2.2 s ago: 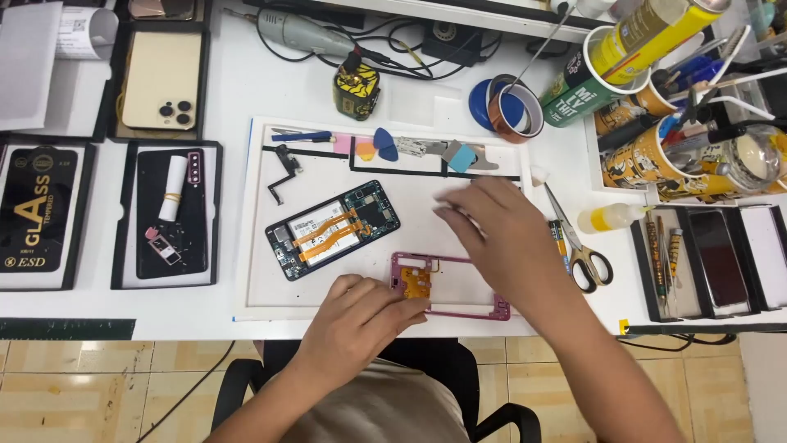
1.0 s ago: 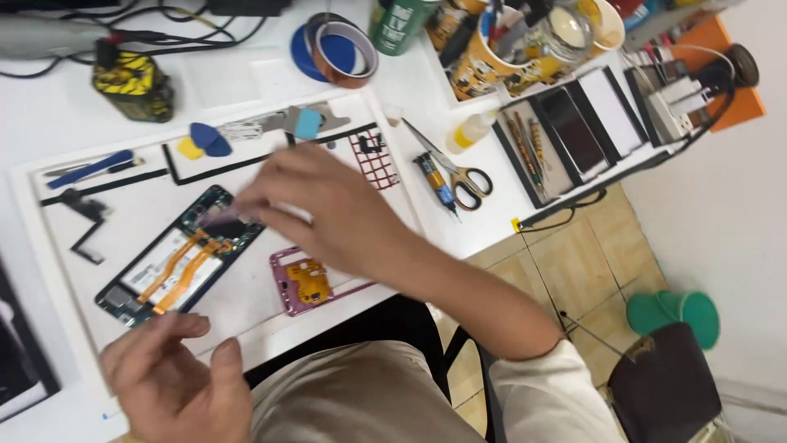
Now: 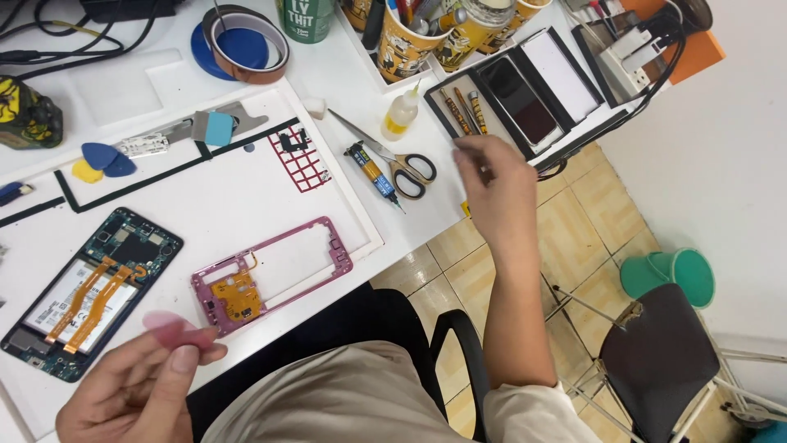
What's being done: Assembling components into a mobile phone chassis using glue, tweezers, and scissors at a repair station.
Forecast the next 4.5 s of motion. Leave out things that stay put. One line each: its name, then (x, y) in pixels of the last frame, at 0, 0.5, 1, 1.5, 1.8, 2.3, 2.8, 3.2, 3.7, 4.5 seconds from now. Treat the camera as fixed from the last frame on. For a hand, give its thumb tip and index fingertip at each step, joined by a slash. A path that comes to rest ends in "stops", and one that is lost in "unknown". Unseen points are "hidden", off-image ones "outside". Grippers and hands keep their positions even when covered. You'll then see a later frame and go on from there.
pink translucent plastic film: (172, 329) (89, 319) (112, 321) (111, 336) (112, 340) (105, 346) (108, 346) (95, 347) (85, 349) (109, 345)
gold and black handled scissors: (390, 158) (420, 162) (328, 356) (328, 349) (328, 353) (325, 355) (326, 353) (332, 358) (373, 322) (367, 325)
left hand: (192, 347)/(177, 324) (107, 345)/(90, 329) (108, 363)/(111, 341) (96, 382)/(99, 362) (95, 384)/(98, 364) (89, 390)/(88, 375) (96, 389)/(92, 378) (76, 390)/(81, 373) (20, 411)/(22, 356) (58, 415)/(65, 382)
right hand: (457, 153)/(451, 144) (411, 191)/(404, 155) (262, 429)/(263, 376) (273, 409)/(268, 370) (270, 413)/(261, 366) (265, 418)/(256, 374) (267, 411)/(259, 374) (281, 431)/(262, 377) (341, 390)/(311, 344) (325, 390)/(296, 351)

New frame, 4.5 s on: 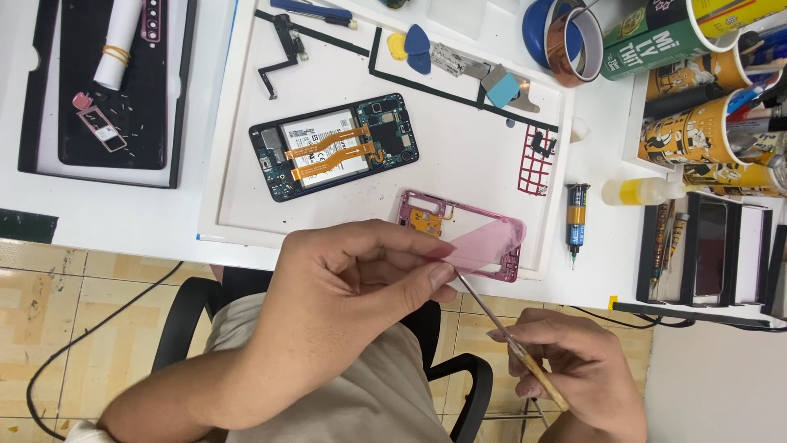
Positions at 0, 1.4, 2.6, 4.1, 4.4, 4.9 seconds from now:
pink translucent plastic film: (481, 245) (491, 252) (501, 263) (485, 22) stops
gold and black handled scissors: (515, 346) (515, 346) (605, 262) outside (672, 135) (615, 274)
left hand: (445, 279)/(452, 252) (445, 283)/(448, 259) (473, 305)/(481, 285) (402, 271)/(401, 254) (392, 242)/(392, 234) (405, 260)/(413, 257)
right hand: (507, 388)/(502, 336) (503, 379)/(500, 333) (497, 289)/(559, 268) (516, 5)/outside (706, 184)/(708, 133) (641, 310)/(651, 280)

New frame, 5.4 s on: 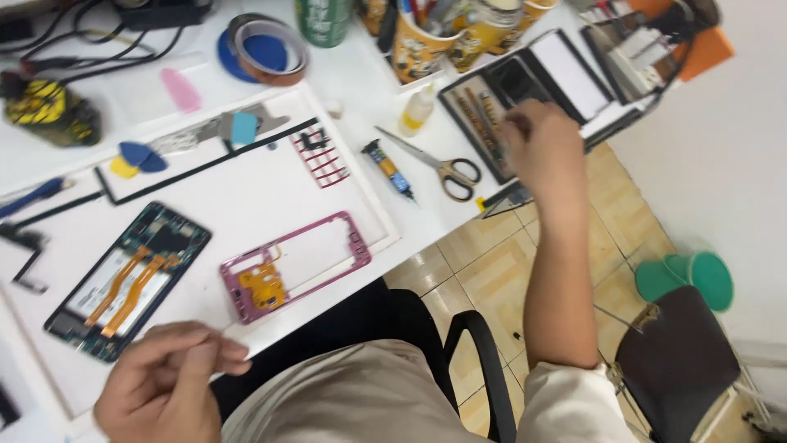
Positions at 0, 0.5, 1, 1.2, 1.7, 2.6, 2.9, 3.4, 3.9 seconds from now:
metal tweezers with orange taped end: (482, 123) (489, 114) (431, 265) (388, 279) (387, 270) (342, 196) (336, 206) (331, 209) (328, 214)
left hand: (212, 330)/(205, 337) (202, 323)/(198, 320) (240, 317)/(253, 310) (239, 324)/(249, 316) (239, 316)/(242, 310) (242, 266)/(208, 226) (250, 265)/(216, 231) (254, 265)/(219, 229) (247, 257)/(221, 223)
right hand: (512, 130)/(502, 123) (490, 142)/(488, 109) (370, 289)/(375, 274) (311, 306)/(315, 290) (303, 288)/(308, 280) (262, 211)/(260, 203) (258, 215)/(258, 206) (254, 218)/(256, 205) (256, 224)/(250, 209)

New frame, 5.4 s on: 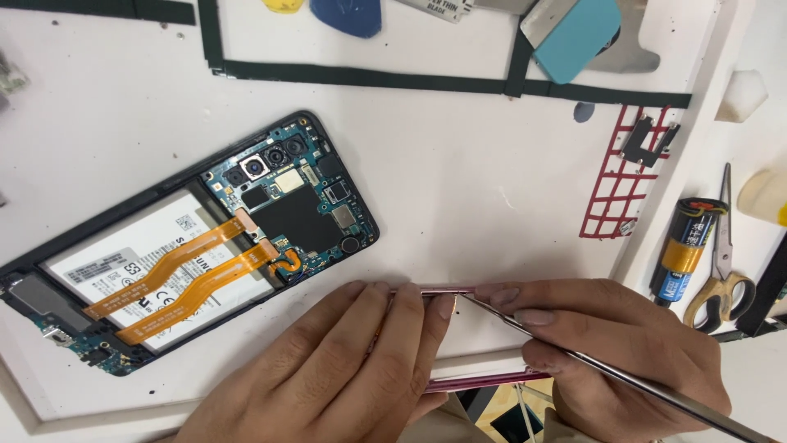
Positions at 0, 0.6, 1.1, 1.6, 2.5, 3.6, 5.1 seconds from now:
metal tweezers with orange taped end: (621, 375) (633, 382) (641, 391) (642, 375) (654, 317) (677, 288) (660, 339)
pink phone midframe: (465, 338) (485, 344) (510, 355) (508, 355) (514, 353) (511, 360) (490, 338)
opened phone with exposed battery and circuit board: (187, 244) (187, 244) (187, 244) (187, 244) (215, 229) (218, 247) (218, 247)
left hand: (451, 375)/(445, 294) (464, 392)/(458, 301) (516, 429)/(504, 317) outside/(520, 337) (504, 326)/(522, 318) outside/(554, 382) (483, 415)/(521, 320)
right hand: (532, 339)/(535, 321) (535, 354)/(549, 320) (560, 366)/(578, 337) (592, 369)/(609, 349) (661, 326)/(654, 307) (698, 370)/(684, 348) (625, 351)/(633, 336)

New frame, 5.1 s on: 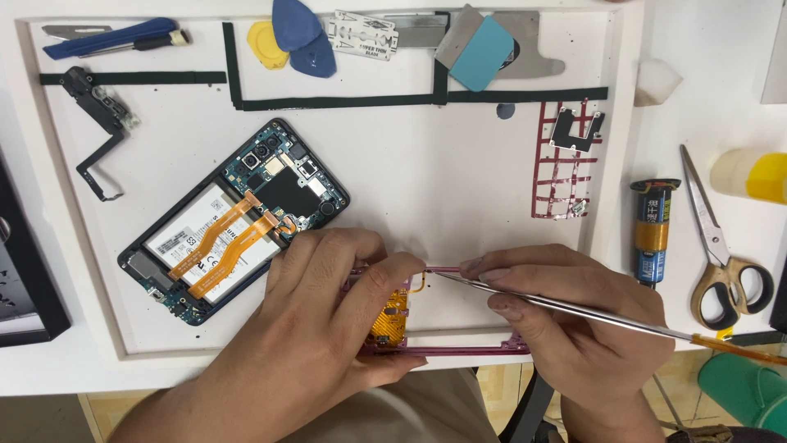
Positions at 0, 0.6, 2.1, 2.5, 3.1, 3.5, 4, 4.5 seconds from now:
metal tweezers with orange taped end: (603, 315) (753, 373) hidden hidden outside stops
purple and yellow glue tube: hidden hidden hidden hidden hidden outside (685, 414) (552, 305)
left hand: (415, 361)/(413, 264) (445, 399)/(453, 308) unknown
right hand: (496, 289)/(503, 277) outside unknown

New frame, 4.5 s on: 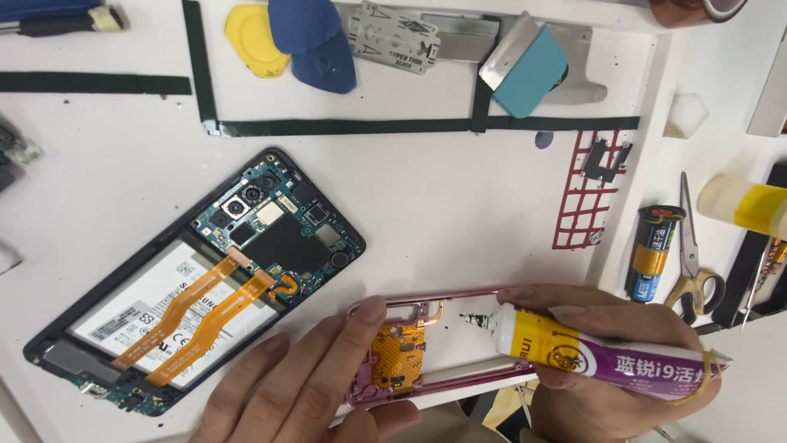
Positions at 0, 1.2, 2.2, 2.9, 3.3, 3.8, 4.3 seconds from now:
purple and yellow glue tube: (603, 354) (565, 354) stops
left hand: (423, 412)/(353, 412) (399, 388)/(369, 307) (392, 384)/(364, 301) (393, 385)/(364, 303) (384, 389)/(365, 303) (388, 386)/(362, 301) (391, 384)/(362, 301)
right hand: (541, 378)/(559, 316) (504, 366)/(525, 307) (507, 370)/(521, 305) (514, 370)/(526, 301) (505, 375)/(530, 301) (515, 369)/(532, 299) (528, 368)/(526, 302)

